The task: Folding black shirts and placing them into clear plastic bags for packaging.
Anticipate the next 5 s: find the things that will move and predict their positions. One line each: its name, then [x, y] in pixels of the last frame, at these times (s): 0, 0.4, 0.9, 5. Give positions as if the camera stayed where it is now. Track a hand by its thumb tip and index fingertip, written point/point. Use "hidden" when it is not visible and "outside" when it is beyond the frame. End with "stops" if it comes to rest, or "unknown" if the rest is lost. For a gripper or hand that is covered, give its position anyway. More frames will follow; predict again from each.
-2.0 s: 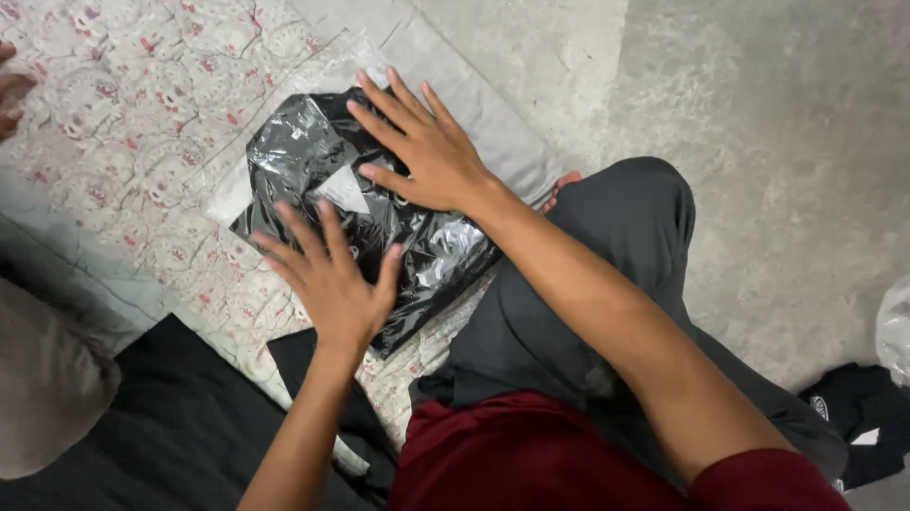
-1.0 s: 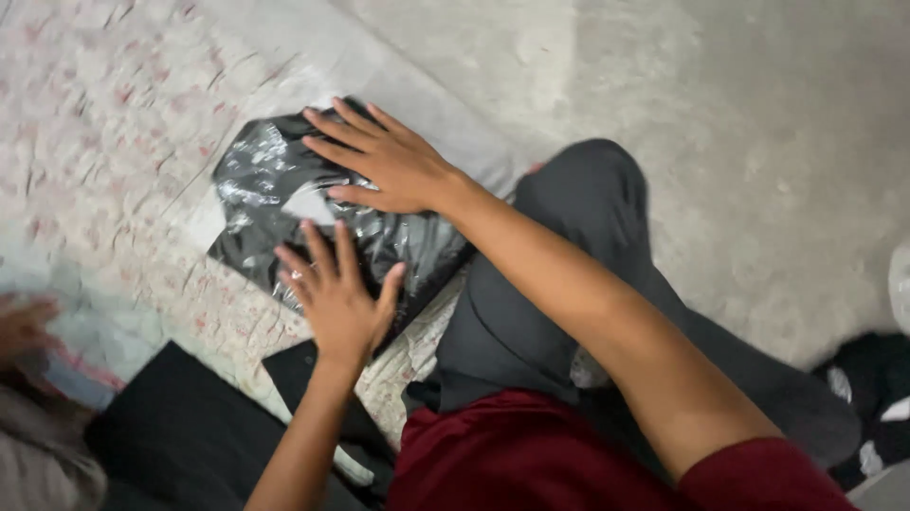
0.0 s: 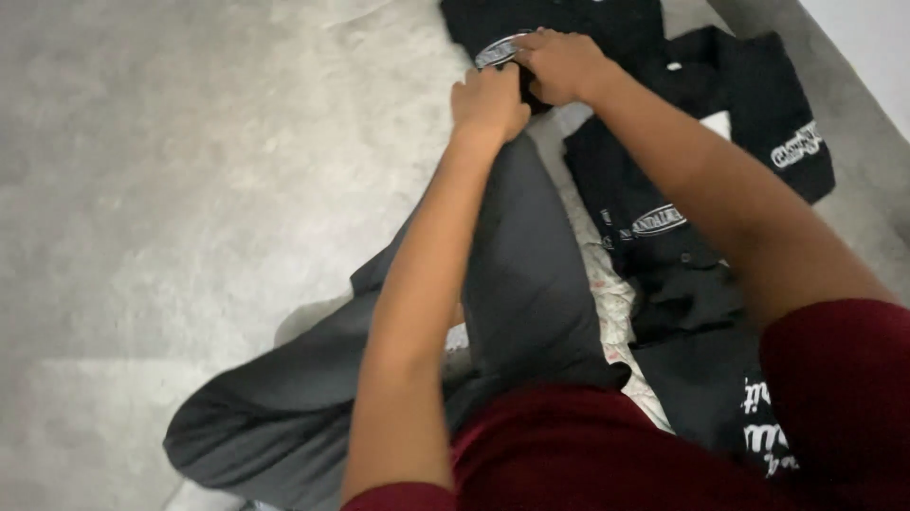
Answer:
black collared shirt with white logos: [555, 28] [561, 26] [560, 36] [336, 100]
left hand: [524, 106]/[508, 83] [517, 70]/[514, 43] [532, 72]/[514, 73] [237, 82]/[199, 73]
right hand: [532, 87]/[504, 56] [559, 116]/[517, 54] [535, 85]/[514, 56] [349, 20]/[354, 3]

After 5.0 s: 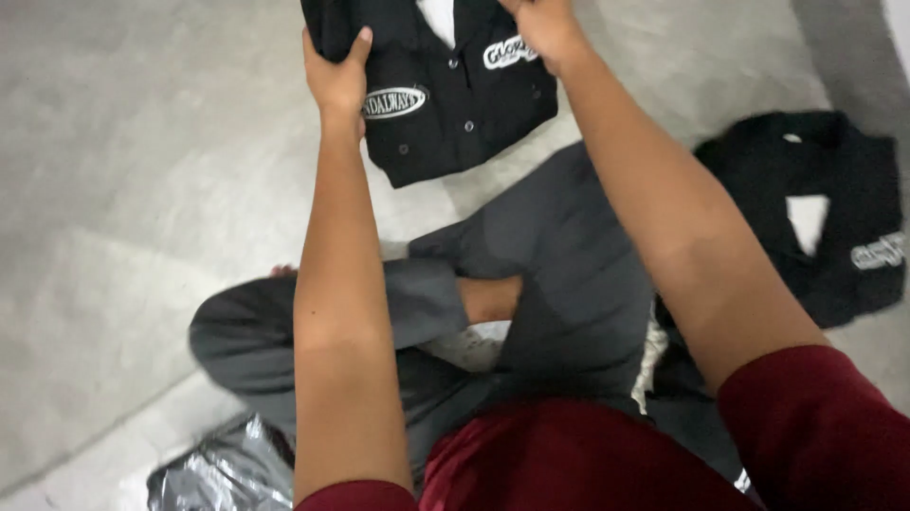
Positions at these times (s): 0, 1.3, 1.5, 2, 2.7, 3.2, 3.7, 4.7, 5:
black collared shirt with white logos: [448, 74] [373, 107] [373, 107] [373, 107] [389, 100] [379, 102] [381, 100] [383, 108] [383, 108]
left hand: [367, 34]/[331, 18] [324, 97]/[269, 91] [336, 98]/[284, 78] [373, 112]/[324, 88] [353, 149]/[314, 160] [348, 156]/[325, 165] [354, 160]/[322, 167] [378, 126]/[338, 98] [381, 129]/[340, 105]
right hand: outside [388, 82]/[385, 35] [386, 94]/[387, 46] [389, 110]/[389, 64] [457, 105]/[486, 66] [448, 108]/[478, 95] [454, 114]/[486, 95] [401, 117]/[404, 70] [403, 120]/[406, 73]

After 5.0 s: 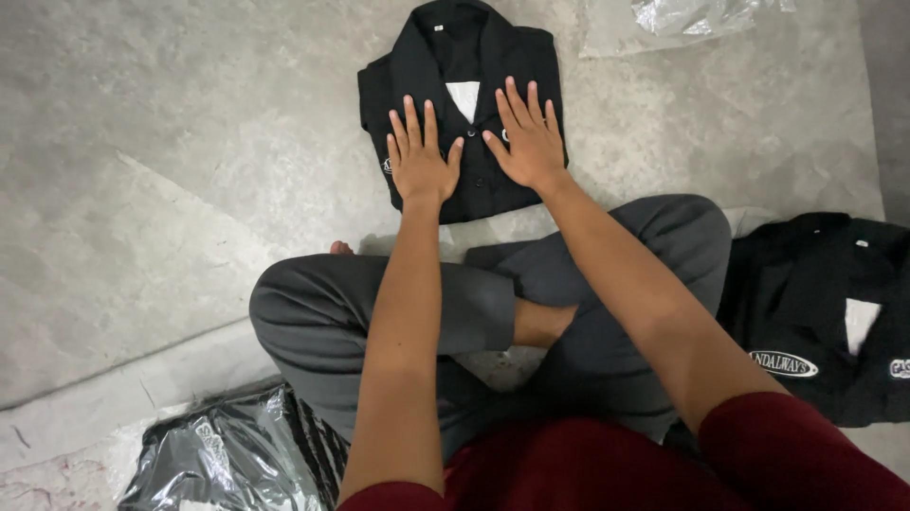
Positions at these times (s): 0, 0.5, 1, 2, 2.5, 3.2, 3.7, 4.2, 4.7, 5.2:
left hand: [461, 138]/[426, 104] [448, 149]/[415, 120] [413, 162]/[374, 167] [360, 98]/[353, 100] [365, 92]/[366, 92] [360, 89]/[364, 84] [346, 72]/[372, 82] [359, 69]/[381, 83] [416, 95]/[381, 68] [454, 133]/[413, 100]
right hand: [486, 135]/[500, 91] [507, 135]/[519, 100] [535, 139]/[571, 134] [545, 77]/[567, 67] [540, 61]/[540, 59] [542, 64]/[545, 52] [540, 66]/[544, 54] [538, 67]/[541, 55] [511, 87]/[531, 37] [485, 132]/[495, 87]

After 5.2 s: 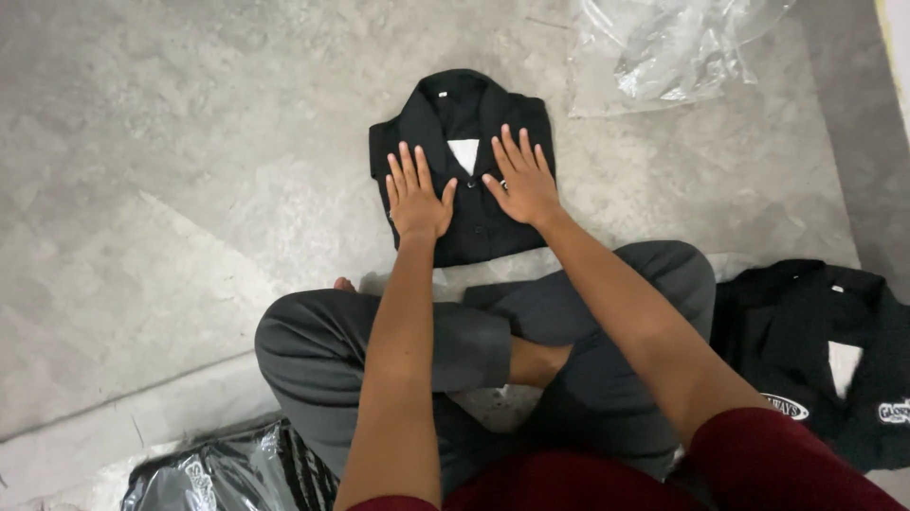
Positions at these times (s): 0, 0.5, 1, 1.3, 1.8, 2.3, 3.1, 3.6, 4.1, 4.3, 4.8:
clear plastic bag: [657, 54] [657, 54] [657, 54] outside outside [557, 96] [471, 182] [466, 182] [479, 178] [490, 175] [487, 174]
left hand: [455, 180]/[418, 150] [461, 163]/[428, 156] [570, 74]/[546, 64] [573, 42]/[552, 52] [548, 35]/[541, 53] [454, 117]/[455, 129] [409, 228]/[400, 229] [417, 219]/[391, 194] [534, 169]/[534, 133] [543, 160]/[537, 125] [532, 150]/[517, 125]
right hand: [484, 180]/[493, 140] [498, 165]/[499, 152] [698, 17]/[708, 3] [721, 5]/[735, 20] [738, 12]/[736, 29] [621, 97]/[623, 104] [563, 215]/[557, 190] [550, 211]/[555, 192] [554, 209]/[558, 221] [556, 224]/[560, 237] [557, 229]/[559, 239]

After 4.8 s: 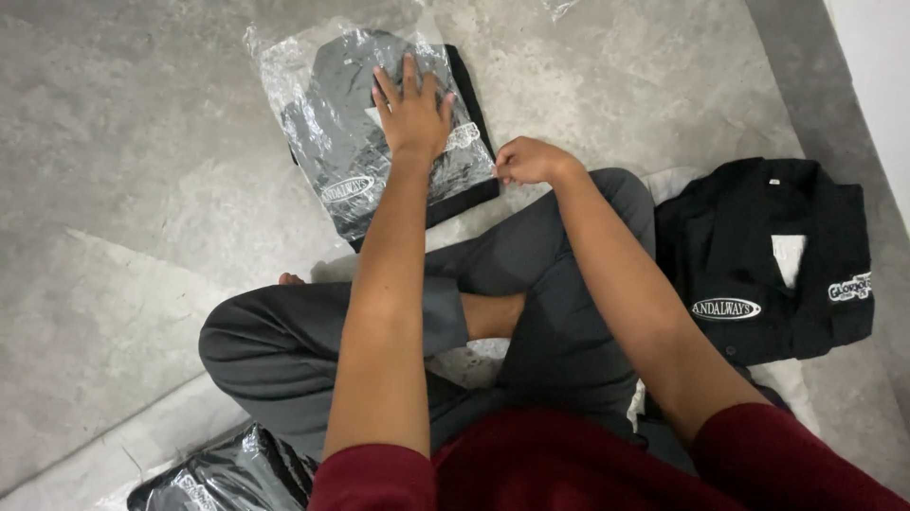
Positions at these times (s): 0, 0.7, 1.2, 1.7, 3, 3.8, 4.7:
clear plastic bag: [375, 125] [375, 116] [368, 116] [371, 133] [377, 130] [342, 145] [336, 159]
left hand: [449, 94]/[430, 71] [414, 64]/[434, 56] [422, 66]/[421, 50] [333, 220]/[307, 230] [318, 205]/[320, 215] [382, 193]/[379, 175] [385, 178]/[368, 159]
right hand: [493, 172]/[498, 182] [502, 165]/[496, 173] [497, 159]/[493, 168] [485, 150]/[493, 160] [485, 146]/[492, 156] [461, 103]/[475, 92] [439, 89]/[443, 90]

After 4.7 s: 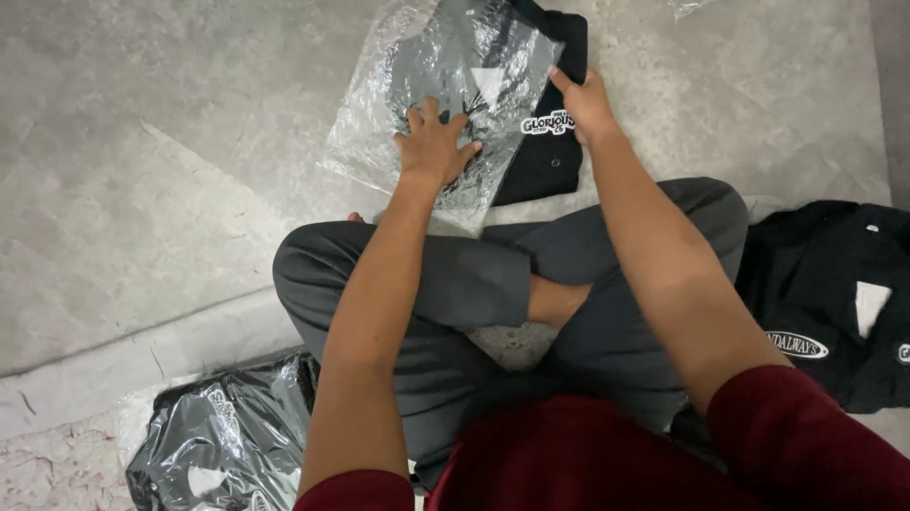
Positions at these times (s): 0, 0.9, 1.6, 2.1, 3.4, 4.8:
black collared shirt with white logos: [495, 102] [551, 86] [553, 101] [553, 101] [553, 101] [542, 63]
clear plastic bag: [438, 114] [418, 103] [385, 115] [367, 127] [343, 141] [344, 137]
left hand: [477, 144]/[462, 122] [462, 149]/[441, 115] [429, 158]/[402, 113] [419, 176]/[406, 130] [426, 165]/[403, 118] [502, 141]/[487, 107]
right hand: [551, 67]/[550, 70] [605, 127]/[627, 147] [549, 135]/[557, 96] [548, 136]/[557, 97] [553, 134]/[559, 96] [497, 37]/outside

